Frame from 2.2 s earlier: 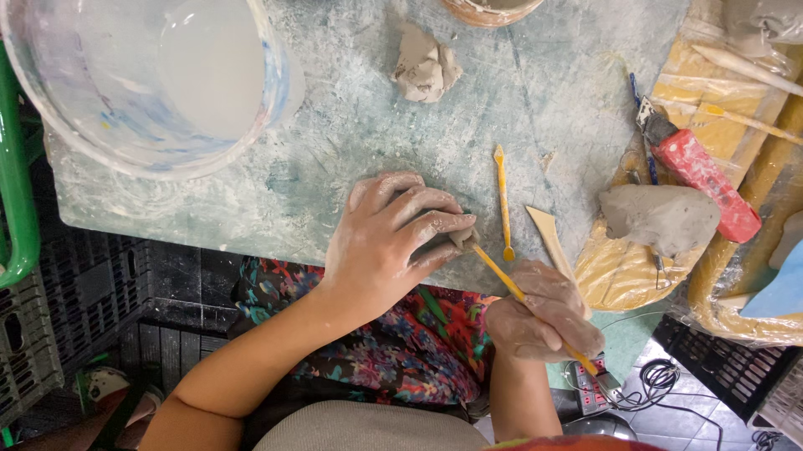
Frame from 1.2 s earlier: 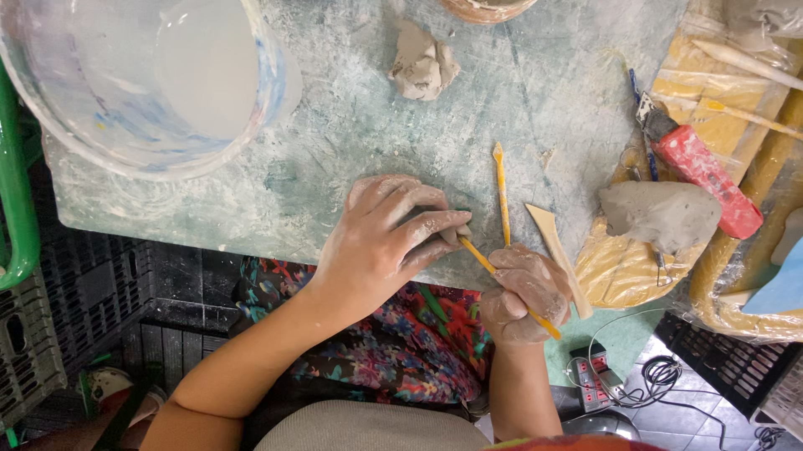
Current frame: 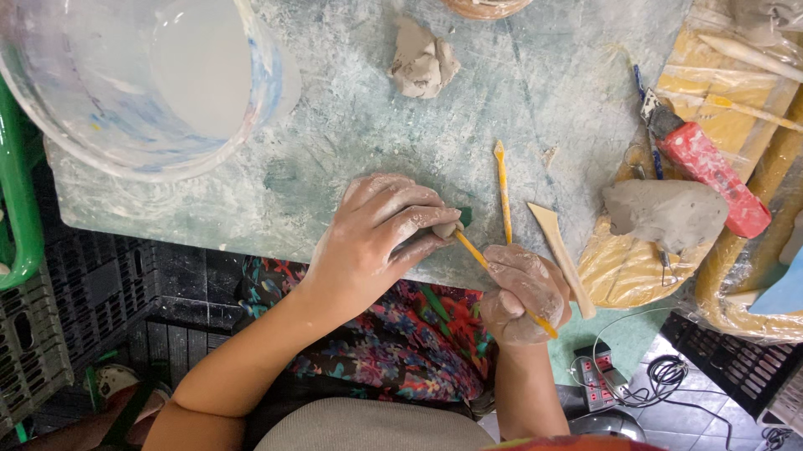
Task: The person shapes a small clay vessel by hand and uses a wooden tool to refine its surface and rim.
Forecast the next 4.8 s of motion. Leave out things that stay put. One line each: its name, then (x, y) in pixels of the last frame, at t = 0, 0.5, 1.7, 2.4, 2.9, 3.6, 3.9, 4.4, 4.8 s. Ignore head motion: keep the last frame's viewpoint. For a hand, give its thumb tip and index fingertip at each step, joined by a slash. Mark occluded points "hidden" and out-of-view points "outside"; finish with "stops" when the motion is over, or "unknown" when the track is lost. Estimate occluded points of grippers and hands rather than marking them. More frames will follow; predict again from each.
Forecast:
thin yellow sculpting tool: (506, 283) (510, 284) (505, 294) (502, 277) (491, 279) (516, 281) (507, 282) (508, 291) (551, 284)
left hand: (440, 248)/(452, 210) (442, 245)/(448, 212) (445, 248)/(459, 198) (440, 243)/(466, 202) (446, 245)/(468, 201) (448, 247)/(471, 200) (448, 248)/(471, 205) (451, 248)/(477, 198) (466, 255)/(460, 192)
right hand: (502, 293)/(508, 270) (522, 298)/(504, 274) (510, 303)/(501, 282) (506, 298)/(508, 271) (494, 303)/(495, 274) (515, 295)/(509, 267) (501, 290)/(497, 261) (504, 302)/(498, 272) (547, 288)/(554, 271)

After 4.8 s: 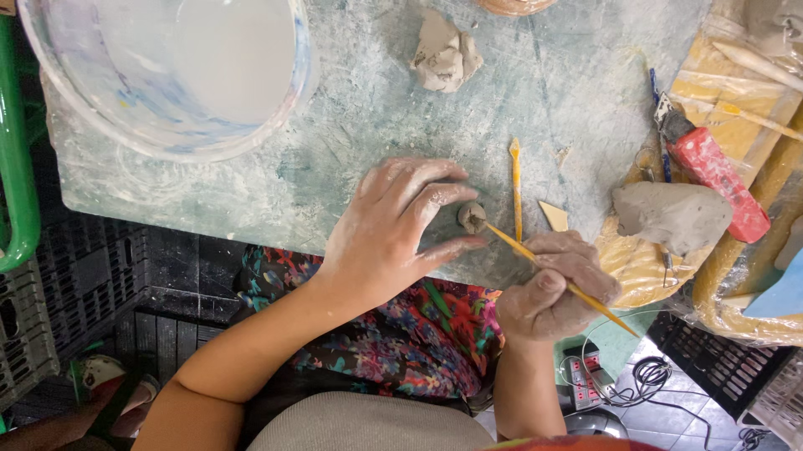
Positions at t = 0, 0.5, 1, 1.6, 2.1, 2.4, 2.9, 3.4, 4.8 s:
thin yellow sculpting tool: (560, 278) (536, 262) (553, 261) (567, 250) (569, 247) (572, 250) (573, 253) (539, 258) (518, 266)
left hand: (475, 248)/(474, 185) (466, 237)/(479, 198) (466, 243)/(484, 200) (470, 245)/(483, 200) (467, 243)/(479, 197) (470, 242)/(476, 199) (465, 244)/(476, 203) (460, 242)/(477, 207) (455, 241)/(472, 203)
right hand: (557, 283)/(562, 266) (516, 248)/(529, 240) (537, 264)/(541, 246) (562, 246)/(560, 228) (556, 236)/(530, 230) (565, 241)/(557, 231) (569, 248)/(569, 237) (524, 259)/(542, 239) (496, 248)/(514, 244)

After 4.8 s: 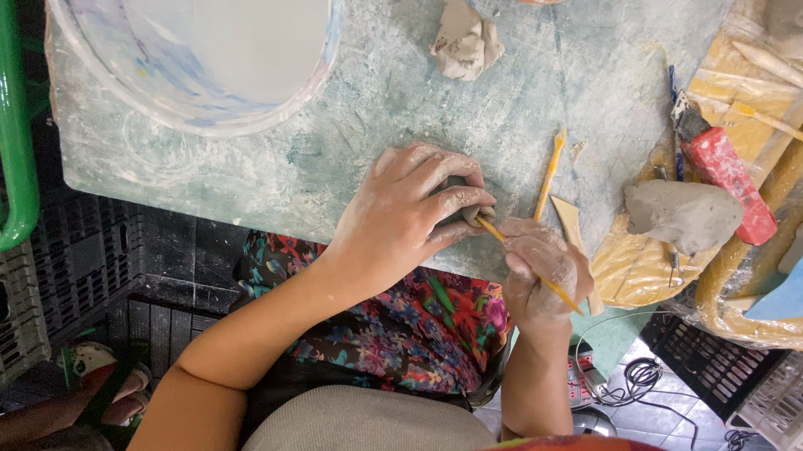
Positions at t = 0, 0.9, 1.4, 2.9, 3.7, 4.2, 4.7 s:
thin yellow sculpting tool: (529, 264) (523, 241) (609, 248) (544, 257) (532, 253) (531, 255) (534, 246)
right hand: (508, 246)/(526, 242) (491, 228)/(507, 217) (596, 252)/(596, 235) (543, 256)/(539, 240) (506, 243)/(521, 229) (502, 247)/(515, 231) (511, 242)/(517, 229)

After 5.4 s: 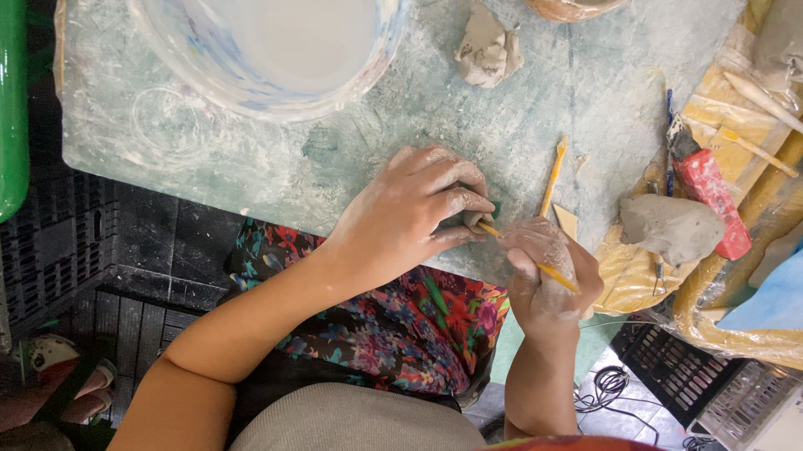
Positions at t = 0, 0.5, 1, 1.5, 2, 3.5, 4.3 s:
left hand: (466, 244)/(484, 211) (466, 243)/(484, 210) (472, 242)/(482, 208) (472, 244)/(497, 199) (476, 240)/(484, 204) (468, 243)/(483, 213) (468, 242)/(480, 211)
right hand: (504, 241)/(515, 234) (495, 239)/(508, 228) (507, 243)/(512, 230) (527, 246)/(528, 241) (525, 243)/(529, 235) (522, 249)/(527, 241) (517, 247)/(522, 238)

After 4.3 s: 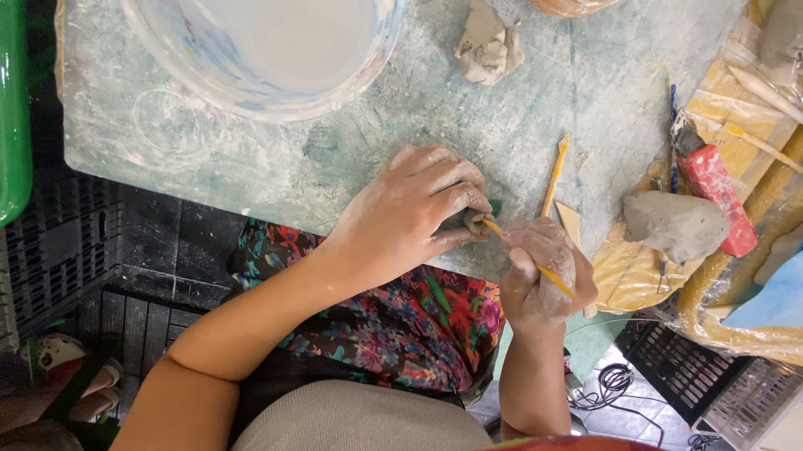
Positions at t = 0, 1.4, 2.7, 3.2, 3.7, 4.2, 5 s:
thin yellow sculpting tool: (531, 259) (532, 255) (535, 252) (525, 250) (533, 259) (547, 258) (525, 252)
left hand: (467, 240)/(479, 208) (470, 243)/(485, 205) (474, 243)/(490, 194) (467, 241)/(482, 208) (470, 238)/(485, 201) (469, 240)/(483, 194) (461, 239)/(485, 204)
right hand: (516, 245)/(522, 235) (519, 245)/(522, 232) (525, 245)/(524, 233) (499, 233)/(511, 227) (517, 256)/(522, 236) (543, 264)/(544, 242) (508, 241)/(515, 227)

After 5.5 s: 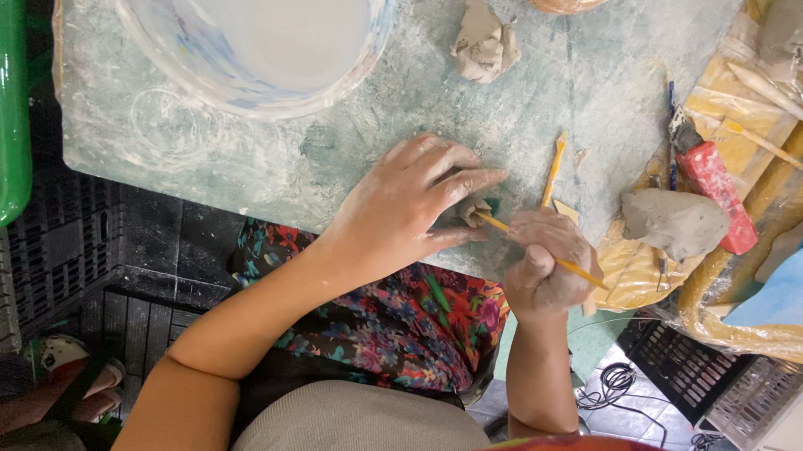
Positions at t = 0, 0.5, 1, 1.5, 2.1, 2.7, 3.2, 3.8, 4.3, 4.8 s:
thin yellow sculpting tool: (542, 251) (541, 250) (536, 256) (541, 240) (576, 254) (538, 246) (561, 248) (551, 241) (532, 245) (549, 256)
left hand: (476, 238)/(493, 175) (468, 233)/(478, 199) (470, 237)/(472, 196) (471, 237)/(475, 198) (468, 238)/(488, 199) (470, 234)/(477, 191) (470, 233)/(473, 196) (472, 237)/(475, 195) (473, 235)/(485, 199) (475, 232)/(485, 197)
right hand: (539, 254)/(537, 234) (531, 243)/(531, 227) (528, 260)/(525, 236) (535, 239)/(532, 224) (588, 265)/(571, 235) (530, 237)/(528, 220) (558, 260)/(547, 234) (552, 243)/(545, 224) (522, 236)/(519, 221) (539, 257)/(535, 231)

